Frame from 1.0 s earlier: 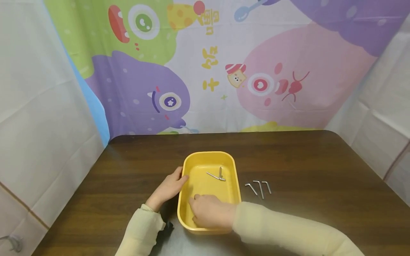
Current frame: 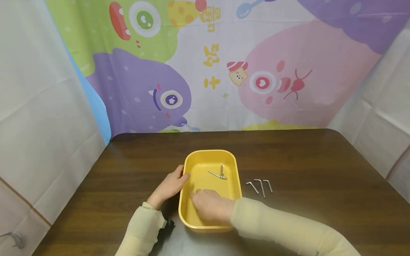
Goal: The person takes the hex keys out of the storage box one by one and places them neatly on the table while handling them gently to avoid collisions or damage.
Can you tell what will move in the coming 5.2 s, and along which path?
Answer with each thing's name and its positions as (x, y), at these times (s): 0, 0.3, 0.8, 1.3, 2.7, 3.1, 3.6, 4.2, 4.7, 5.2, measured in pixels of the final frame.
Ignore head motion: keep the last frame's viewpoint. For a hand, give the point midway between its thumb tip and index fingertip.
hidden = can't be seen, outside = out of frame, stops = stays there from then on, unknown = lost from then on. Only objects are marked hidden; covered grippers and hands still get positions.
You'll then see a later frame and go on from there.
silver hex key: hidden hidden hidden hidden (230, 194) (239, 185) (255, 179) (269, 184) (276, 185) (277, 186)
right hand: (196, 200) (197, 201) (196, 199) (200, 202) (221, 184) (231, 175) (247, 170) (260, 171) (267, 175) (270, 177)

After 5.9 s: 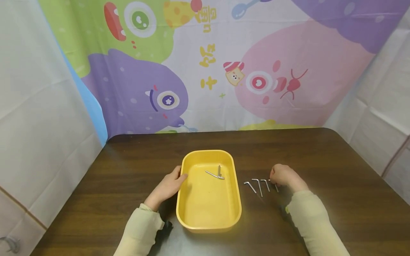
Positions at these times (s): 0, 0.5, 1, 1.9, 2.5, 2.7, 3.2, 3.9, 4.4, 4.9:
right hand: (268, 178) (268, 178) (267, 177) (261, 166) (243, 160) (234, 161) (219, 167) (215, 172) stops

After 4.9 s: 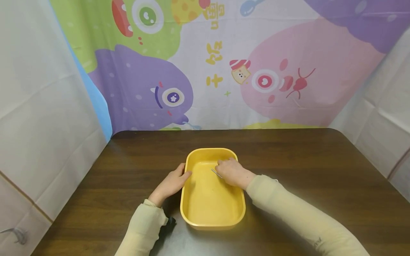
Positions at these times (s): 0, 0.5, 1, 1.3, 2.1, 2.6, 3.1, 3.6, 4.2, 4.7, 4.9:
silver hex key: hidden hidden hidden (223, 171) (238, 165) (246, 167) (263, 164) (277, 170) (284, 179) (286, 183) (286, 184)
right hand: (219, 171) (218, 171) (220, 170) (224, 168) (234, 164) (244, 159) (259, 156) (269, 160) (275, 168) (276, 171) (277, 172)

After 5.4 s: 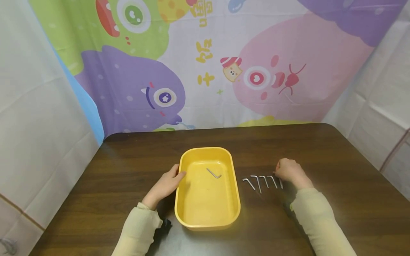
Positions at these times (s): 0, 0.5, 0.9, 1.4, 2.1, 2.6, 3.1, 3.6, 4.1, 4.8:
right hand: (271, 171) (273, 172) (273, 172) (272, 170) (266, 158) (254, 155) (230, 157) (215, 166) (209, 172) (208, 174)

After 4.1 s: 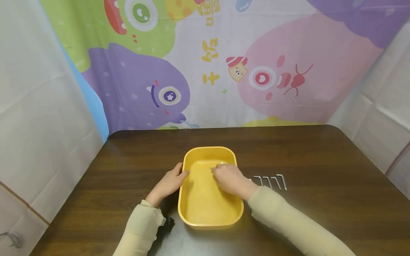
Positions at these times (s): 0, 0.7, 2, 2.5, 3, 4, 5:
silver hex key: (212, 169) hidden hidden hidden (214, 180) (231, 173) (266, 158)
right hand: (213, 171) (211, 173) (215, 180) (217, 178) (214, 175) (225, 164) (259, 149)

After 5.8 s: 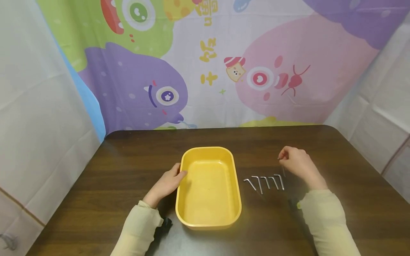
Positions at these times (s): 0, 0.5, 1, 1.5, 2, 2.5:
silver hex key: (283, 169) (288, 176) (288, 180) stops
right hand: (275, 157) (279, 166) (280, 170) stops

